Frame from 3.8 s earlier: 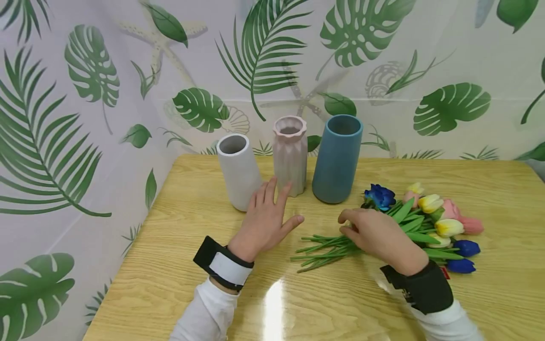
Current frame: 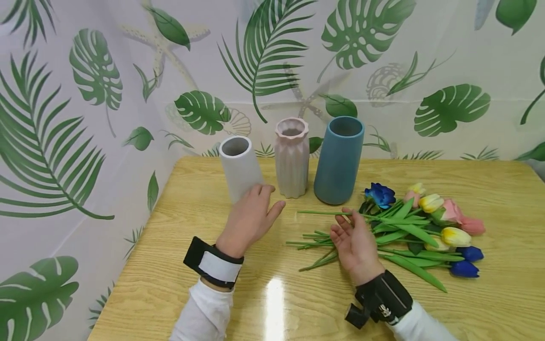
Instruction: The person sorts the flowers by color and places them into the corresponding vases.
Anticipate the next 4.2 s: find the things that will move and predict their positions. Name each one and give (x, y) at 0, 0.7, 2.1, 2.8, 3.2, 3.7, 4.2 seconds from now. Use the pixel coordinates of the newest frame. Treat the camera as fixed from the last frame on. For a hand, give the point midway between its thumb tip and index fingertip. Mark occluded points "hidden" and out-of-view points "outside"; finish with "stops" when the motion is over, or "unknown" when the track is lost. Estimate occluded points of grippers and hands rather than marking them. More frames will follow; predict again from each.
yellow tulip: (388, 222) (392, 215) (382, 196) (395, 198) (358, 243) (315, 216) (283, 151)
left hand: (287, 194) (257, 197) (248, 175) stops
right hand: (353, 206) (368, 199) (359, 192) (345, 180) (316, 196) (281, 180) (259, 148)

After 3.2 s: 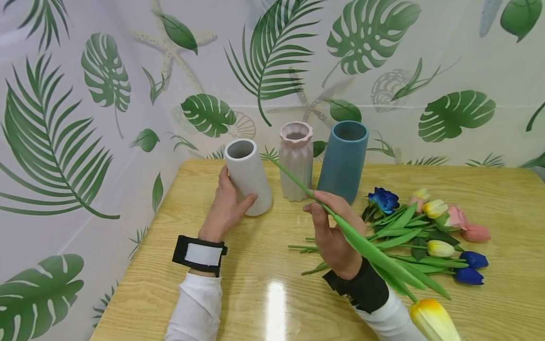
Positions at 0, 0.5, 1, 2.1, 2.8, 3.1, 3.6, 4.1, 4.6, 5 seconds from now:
yellow tulip: (362, 246) (319, 219) (287, 154) (246, 126) stops
left hand: (253, 178) (252, 178) (252, 178) (252, 178) (252, 178) (252, 179) (252, 187) (254, 201) stops
right hand: (320, 199) (285, 182) (263, 151) (262, 157) (275, 184) (299, 207) (328, 211) (338, 228) (340, 235) (337, 227)

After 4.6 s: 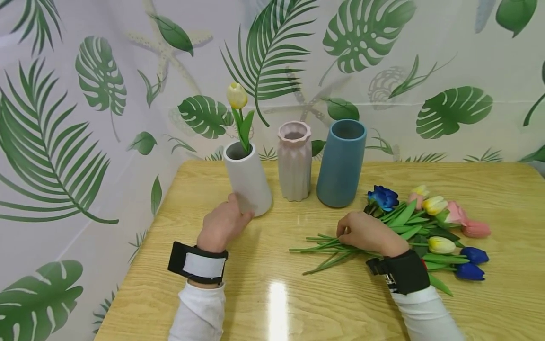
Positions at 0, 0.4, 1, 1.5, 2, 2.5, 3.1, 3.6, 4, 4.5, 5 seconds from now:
yellow tulip: (388, 217) (383, 215) (375, 194) (378, 198) (375, 196) (363, 192) (355, 191) (351, 193) (350, 193) (351, 194) (375, 200)
left hand: (254, 203) (253, 203) (254, 201) (254, 201) (254, 201) (255, 202) (254, 202) (254, 202) (254, 202) (248, 187) (248, 183)
right hand: (340, 234) (337, 226) (341, 185) (354, 189) (353, 186) (352, 186) (348, 188) (344, 190) (342, 190) (337, 193) (331, 199)

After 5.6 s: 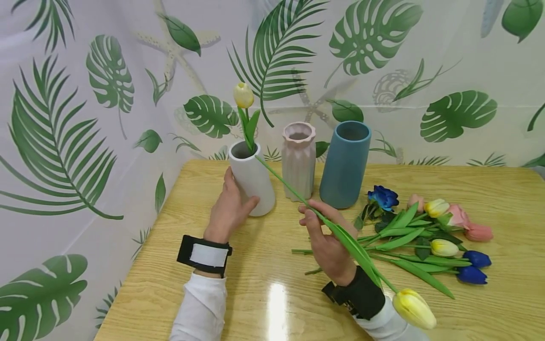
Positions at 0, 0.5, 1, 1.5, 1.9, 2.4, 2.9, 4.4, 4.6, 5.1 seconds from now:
yellow tulip: (342, 237) (328, 214) (307, 189) (283, 141) (234, 131) (230, 147) stops
right hand: (314, 204) (305, 187) (283, 169) (267, 147) (250, 151) (256, 162) (263, 172) (331, 197) (331, 200) (336, 227)

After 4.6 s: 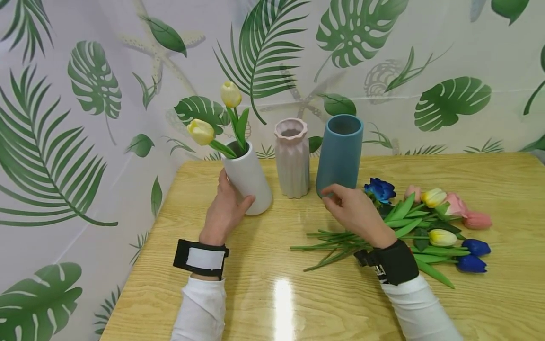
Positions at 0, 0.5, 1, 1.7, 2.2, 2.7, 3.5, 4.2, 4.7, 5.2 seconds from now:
blue tulip: hidden hidden hidden (374, 214) (369, 199) (369, 198) (364, 196) (360, 193) (361, 186) (357, 194)
right hand: (326, 196) (332, 223) (333, 229) (331, 209) (330, 188) (333, 187) (338, 191) (336, 191) (332, 190) (330, 195)

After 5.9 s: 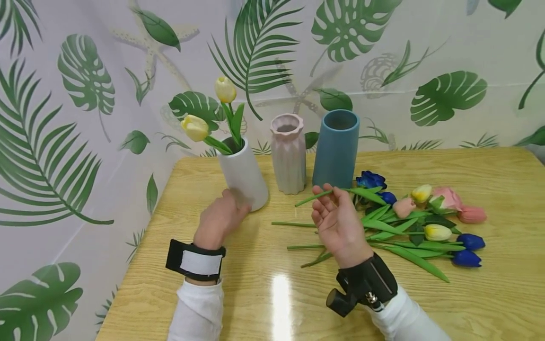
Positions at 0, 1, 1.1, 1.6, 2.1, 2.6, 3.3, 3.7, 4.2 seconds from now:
blue tulip: (351, 190) (367, 179) (377, 178) (386, 241) (366, 248) (376, 192) (373, 114) (354, 116) (346, 112)
left hand: (251, 199) (313, 188) (314, 189) (318, 188) (324, 181) (331, 163) (331, 163) (331, 164) (328, 167)
right hand: (334, 185) (336, 177) (340, 176) (329, 188) (348, 170) (352, 139) (353, 126) (359, 126) (359, 149)

